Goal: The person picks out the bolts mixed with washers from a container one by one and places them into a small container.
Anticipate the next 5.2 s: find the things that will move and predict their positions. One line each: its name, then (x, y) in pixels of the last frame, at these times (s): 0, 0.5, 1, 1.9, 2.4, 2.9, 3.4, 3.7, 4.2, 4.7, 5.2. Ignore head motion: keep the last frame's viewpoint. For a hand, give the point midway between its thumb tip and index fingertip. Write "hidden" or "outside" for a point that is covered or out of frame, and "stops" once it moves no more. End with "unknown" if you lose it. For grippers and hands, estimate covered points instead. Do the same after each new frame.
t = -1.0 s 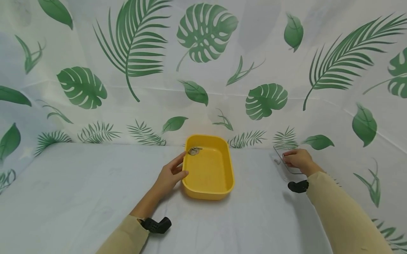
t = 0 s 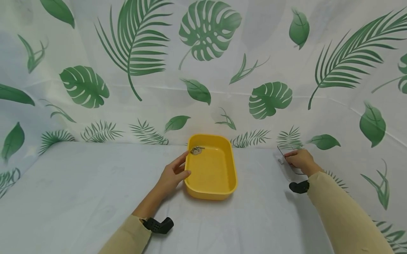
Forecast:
right hand: (292, 159) (292, 159) (292, 152) (255, 147) (231, 148) (209, 149) (204, 147) (203, 147) (202, 147) (199, 149) (197, 150)

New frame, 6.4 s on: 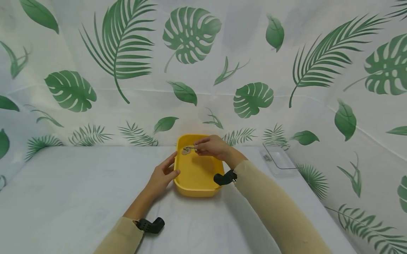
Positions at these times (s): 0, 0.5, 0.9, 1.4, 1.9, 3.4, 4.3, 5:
small metal bolt: (195, 149) (209, 148) (223, 145) (244, 143) (260, 144) (272, 155) (271, 157) hidden
right hand: (202, 145) (214, 145) (230, 143) (251, 141) (265, 142) (278, 154) (278, 157) (269, 141)

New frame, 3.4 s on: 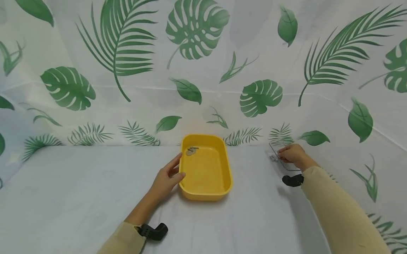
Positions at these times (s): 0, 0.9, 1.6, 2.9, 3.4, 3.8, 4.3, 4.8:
right hand: (285, 155) (285, 158) (277, 141) (212, 150) (206, 148) (202, 146) (200, 145) (197, 147)

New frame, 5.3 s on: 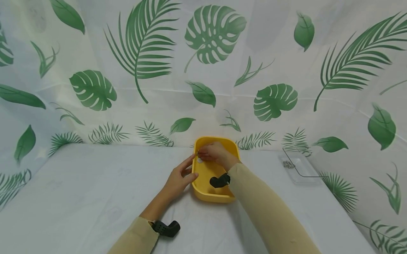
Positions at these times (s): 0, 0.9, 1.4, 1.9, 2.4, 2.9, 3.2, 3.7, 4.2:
small metal bolt: hidden hidden (205, 151) (228, 151) (255, 153) (279, 153) (291, 157) (298, 160) (299, 165)
right hand: (206, 150) (204, 152) (213, 152) (235, 146) (261, 150) (286, 150) (298, 153) (305, 158) (306, 163)

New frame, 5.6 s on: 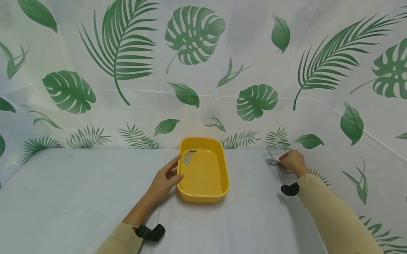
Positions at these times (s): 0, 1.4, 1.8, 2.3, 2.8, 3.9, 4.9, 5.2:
right hand: (286, 163) (238, 137) (219, 140) (205, 146) (203, 149) (196, 148) (190, 154) (190, 155)

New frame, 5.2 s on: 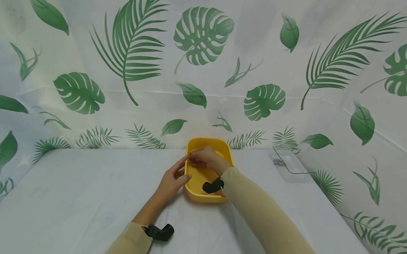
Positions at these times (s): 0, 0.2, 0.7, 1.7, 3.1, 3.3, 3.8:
small metal bolt: hidden hidden (193, 165) (218, 156) (274, 151) (276, 150) (286, 154)
right hand: (197, 155) (197, 156) (198, 159) (223, 152) (279, 147) (282, 146) (291, 149)

